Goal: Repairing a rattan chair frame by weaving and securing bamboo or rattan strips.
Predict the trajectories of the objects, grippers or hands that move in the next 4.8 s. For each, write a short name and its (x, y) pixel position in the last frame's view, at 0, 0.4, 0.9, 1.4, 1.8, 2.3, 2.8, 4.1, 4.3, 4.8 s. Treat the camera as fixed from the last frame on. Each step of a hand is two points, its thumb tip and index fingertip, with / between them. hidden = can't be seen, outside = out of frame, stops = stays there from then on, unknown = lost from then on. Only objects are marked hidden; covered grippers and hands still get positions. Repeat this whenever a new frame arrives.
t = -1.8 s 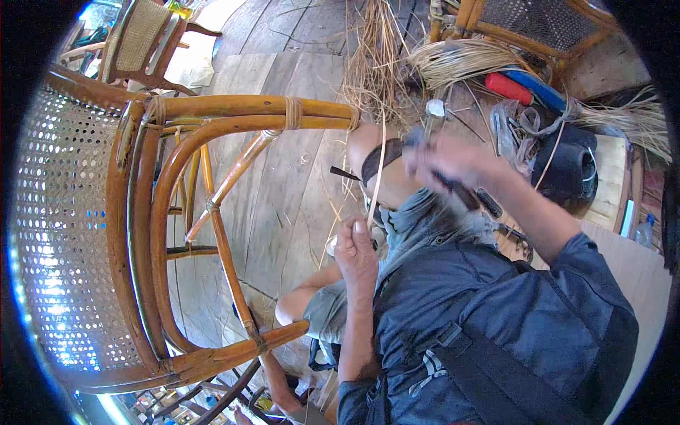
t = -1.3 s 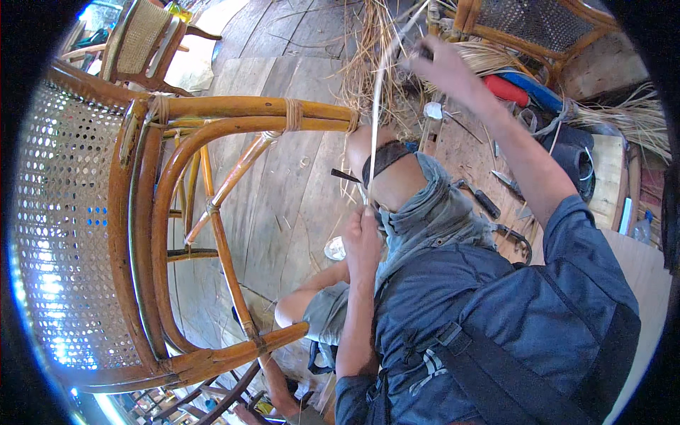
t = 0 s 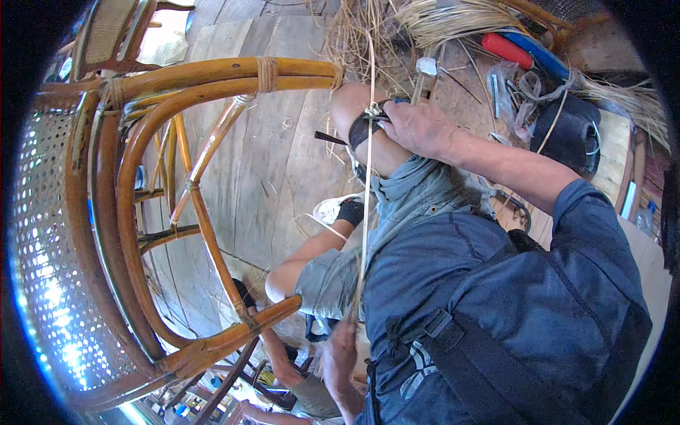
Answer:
long pale rattan strip: (368, 191) (371, 168) (320, 178) (363, 203) (366, 239) (362, 225) (353, 205) (353, 235) (361, 234) (354, 257)
dark-handled knife: (385, 117) (378, 114) (379, 118) (382, 117) (377, 116) (385, 113) (379, 119) (378, 119) (377, 119) (371, 117)
left hand: (346, 330)/(348, 325) (355, 164)/(353, 157) (349, 133)/(366, 154) (337, 295)/(347, 314) (269, 400)/(271, 390) (280, 280)/(259, 253) (363, 179)/(350, 187) (322, 389)/(336, 388) (341, 368)/(352, 374) (336, 403)/(350, 401)

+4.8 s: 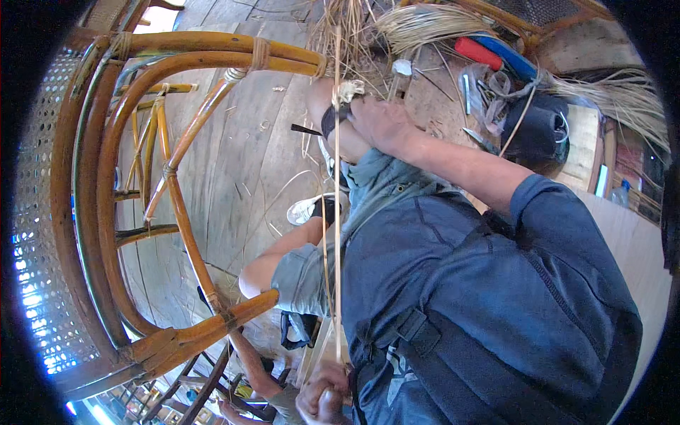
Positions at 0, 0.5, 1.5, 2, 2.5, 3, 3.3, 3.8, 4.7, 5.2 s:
long pale rattan strip: (338, 234) (333, 290) (382, 129) (391, 109) (390, 100) (366, 132) (300, 159) (309, 172) (245, 226) (285, 261)
dark-handled knife: (353, 109) (429, 122) (413, 145) (427, 124) (424, 115) (486, 133) (487, 181) (491, 158) hidden hidden
short rattan offcut: hidden hidden hidden hidden (448, 35) (479, 67) (491, 121) (486, 104) hidden hidden
left hand: (326, 393)/(340, 394) (319, 380)/(314, 369) (381, 141)/(365, 119) (385, 124)/(391, 139) (379, 115)/(383, 133) (347, 156)/(341, 154) (205, 143)/(231, 141) (216, 163)/(250, 157) (250, 257)/(252, 239) outside
right hand: (358, 116)/(363, 110) (396, 97)/(400, 104) (401, 99)/(396, 104) (414, 87)/(394, 95) (418, 71)/(390, 92) (469, 94)/(466, 98) (480, 154)/(474, 177) (482, 134)/(478, 159) (410, 13)/(402, 19) (382, 13)/(369, 21)

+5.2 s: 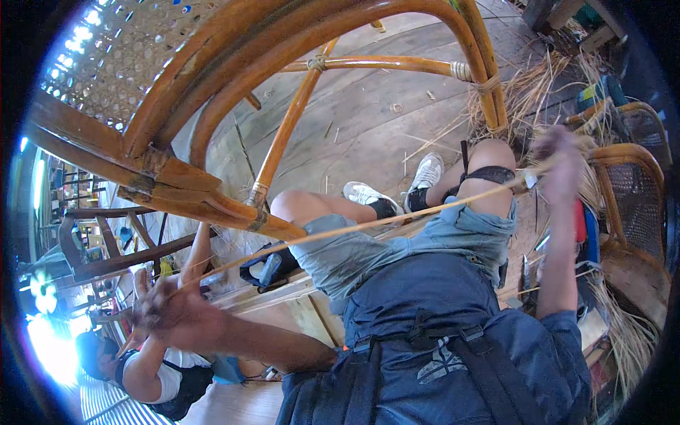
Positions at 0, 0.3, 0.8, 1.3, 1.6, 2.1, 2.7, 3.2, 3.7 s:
long pale rattan strip: (361, 226) (386, 165) (445, 198) (447, 202) (455, 208) (456, 207) (423, 197) (417, 213) (388, 246)
dark-handled knife: hidden hidden hidden hidden (490, 299) (501, 288) (437, 207) (434, 221) (514, 223)
left hand: (146, 318)/(147, 303) (180, 311)/(187, 285) (427, 208)/(429, 204) (435, 218)/(443, 211) (441, 222)/(446, 221) (443, 223)/(448, 225) (412, 215)/(415, 219) (416, 223)/(416, 219) (380, 257)/(382, 253)
right hand: (566, 140)/(554, 134) (447, 186)/(451, 207) (542, 241)/(542, 241) (506, 271)/(514, 268) (491, 298)/(496, 294) (497, 295)/(504, 284) (436, 221)/(431, 201) (430, 222)/(427, 207) (511, 189)/(507, 181)

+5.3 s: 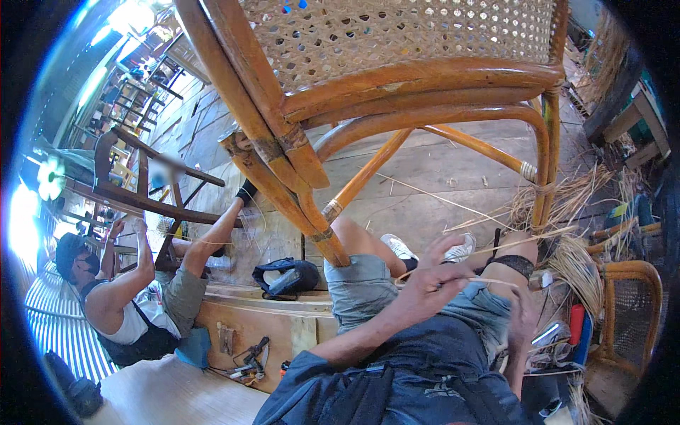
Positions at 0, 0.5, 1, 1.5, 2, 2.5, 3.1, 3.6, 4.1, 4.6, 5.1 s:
long pale rattan strip: (494, 282) (615, 287) (554, 259) (494, 235) (490, 223) (505, 221) (477, 249) (467, 246) (489, 208) stops
rattan bench frame with woven cane back: (393, 106) (393, 106) (412, 84) (413, 88) (458, 141) (475, 156) (470, 153) (466, 161) stops
left hand: (459, 279)/(464, 273) (285, 223)/(267, 206) (279, 211)/(301, 184) (298, 215)/(313, 189) (384, 253)/(409, 244) (418, 271)/(415, 265) (405, 250)/(420, 268) (427, 209)/(424, 212) (453, 172)/(452, 178) stops

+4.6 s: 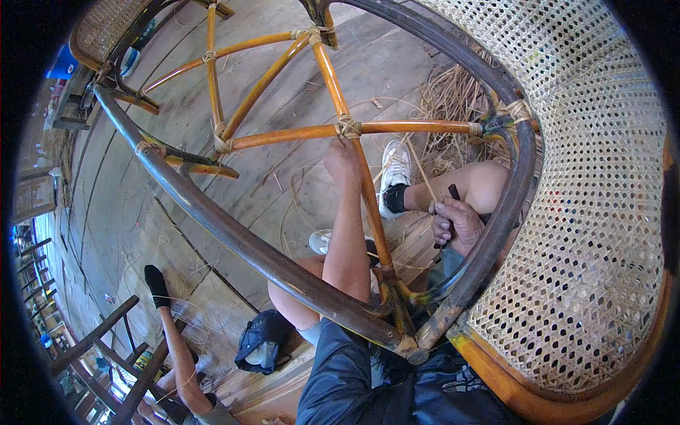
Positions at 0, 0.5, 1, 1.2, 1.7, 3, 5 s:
long pale rattan strip: (423, 175) (423, 182) (422, 179) (422, 185) (415, 230) (450, 306) (406, 375)
rattan bench frame with woven cane back: (367, 127) (367, 127) (367, 127) (367, 127) (412, 196) (425, 209) (498, 289)
left hand: (346, 137)/(345, 146) (345, 135)/(343, 144) (346, 138)/(341, 140) (347, 152)/(339, 147) (348, 286)/(348, 269) (408, 316)/(399, 319) (394, 420)/(409, 375)
right hand: (439, 203)/(434, 212) (437, 205)/(433, 214) (436, 205)/(428, 209) (429, 204)/(419, 199) (437, 257)/(428, 253) (489, 273)/(481, 267) (454, 293)/(451, 280)

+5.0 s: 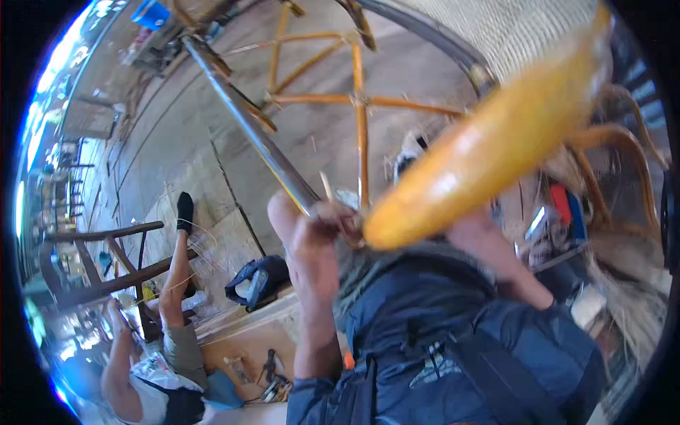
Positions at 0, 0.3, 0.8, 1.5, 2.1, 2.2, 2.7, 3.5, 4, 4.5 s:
long pale rattan strip: (327, 189) hidden hidden hidden (343, 222) (341, 222) (390, 202) (425, 207) (417, 230) (390, 248)
rattan bench frame with woven cane back: (404, 103) (398, 121) (398, 99) (370, 90) (394, 103) (391, 111) (383, 126) (382, 126) (381, 136) (405, 153)
left hand: (300, 242)/(339, 218) (356, 217)/(341, 192) (354, 219)/(359, 186) (386, 207)/(391, 200) (399, 233)/(363, 227) (398, 224)/(364, 219) (390, 207)/(362, 212) (387, 206)/(362, 216) (384, 209)/(357, 216) (374, 273)/(351, 249)
right hand: (427, 213)/(427, 204) (428, 204)/(423, 192) (411, 211)/(409, 196) (416, 217)/(409, 209) (415, 217)/(406, 208) (414, 216)/(401, 206) (412, 212)/(394, 203) (461, 224)/(456, 211) (450, 267)/(452, 260) (386, 314)/(379, 280)

